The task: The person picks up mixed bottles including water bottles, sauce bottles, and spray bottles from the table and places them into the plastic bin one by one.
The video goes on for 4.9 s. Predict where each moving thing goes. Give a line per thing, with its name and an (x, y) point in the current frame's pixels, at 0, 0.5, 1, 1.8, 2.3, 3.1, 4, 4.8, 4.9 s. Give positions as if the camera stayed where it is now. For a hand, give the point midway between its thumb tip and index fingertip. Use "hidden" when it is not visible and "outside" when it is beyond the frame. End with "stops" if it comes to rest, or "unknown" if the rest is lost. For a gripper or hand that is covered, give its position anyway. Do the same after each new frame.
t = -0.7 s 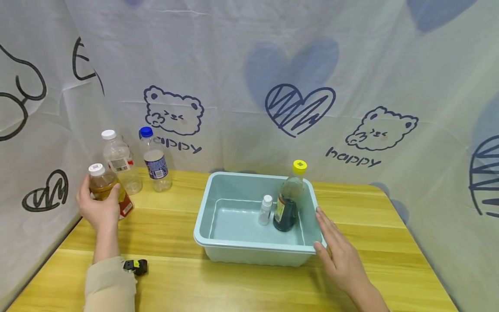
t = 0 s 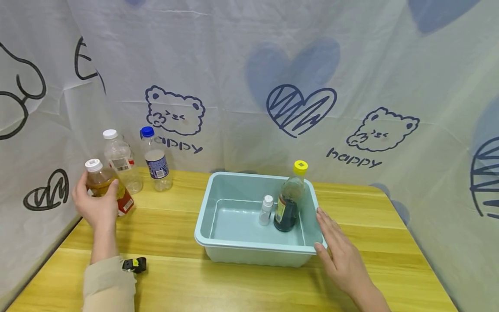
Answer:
amber tea bottle with red label: (108, 186) (112, 177) (130, 169) (194, 169) (227, 177) (245, 189) (247, 202) stops
left hand: (106, 173) (108, 164) (124, 155) (187, 155) (220, 164) (241, 178) (246, 190) stops

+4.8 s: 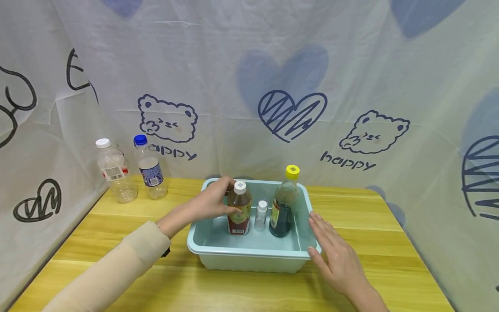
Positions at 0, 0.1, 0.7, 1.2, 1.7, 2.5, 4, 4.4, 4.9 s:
water bottle with blue cap: (150, 169) (150, 169) (150, 169) (150, 169) (150, 169) (152, 169) (155, 163) (158, 161) (161, 159)
left hand: (238, 198) (238, 197) (232, 188) (205, 172) (165, 157) (145, 151) (151, 149) stops

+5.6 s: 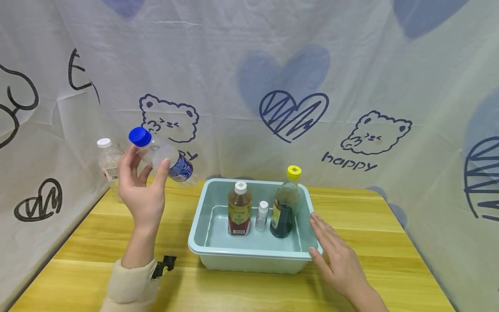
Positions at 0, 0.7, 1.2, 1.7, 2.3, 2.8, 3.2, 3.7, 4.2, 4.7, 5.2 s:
water bottle with blue cap: (168, 158) (181, 167) (207, 179) (236, 188) (270, 207) (282, 224) (287, 228) stops
left hand: (157, 152) (168, 159) (193, 168) (228, 175) (266, 193) (282, 210) (283, 215) (284, 212) (282, 210) (269, 196) (241, 184)

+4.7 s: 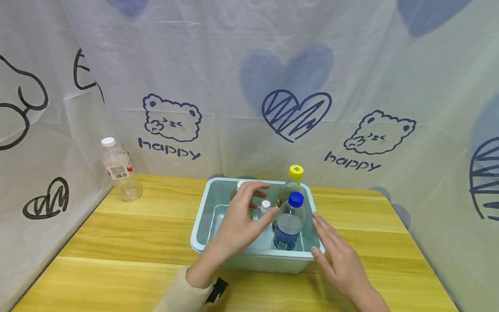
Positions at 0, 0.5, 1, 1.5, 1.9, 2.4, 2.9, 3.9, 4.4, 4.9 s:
left hand: (271, 195) (243, 184) (204, 170) (172, 159) (147, 152) (123, 150) (114, 154) (118, 157) (117, 159) (120, 163)

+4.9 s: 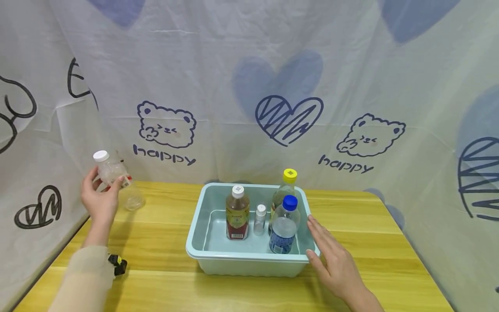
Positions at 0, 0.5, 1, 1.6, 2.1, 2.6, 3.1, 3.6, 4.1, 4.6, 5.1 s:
clear empty bottle with white cap: (119, 179) (121, 177) (127, 174) (134, 168) (141, 167) (158, 169) (179, 181) (214, 199) (230, 212) (236, 219) (240, 225)
left hand: (114, 170) (118, 171) (121, 170) (127, 165) (137, 165) (153, 172) (175, 181) (210, 195) (228, 202) (234, 210) (238, 217)

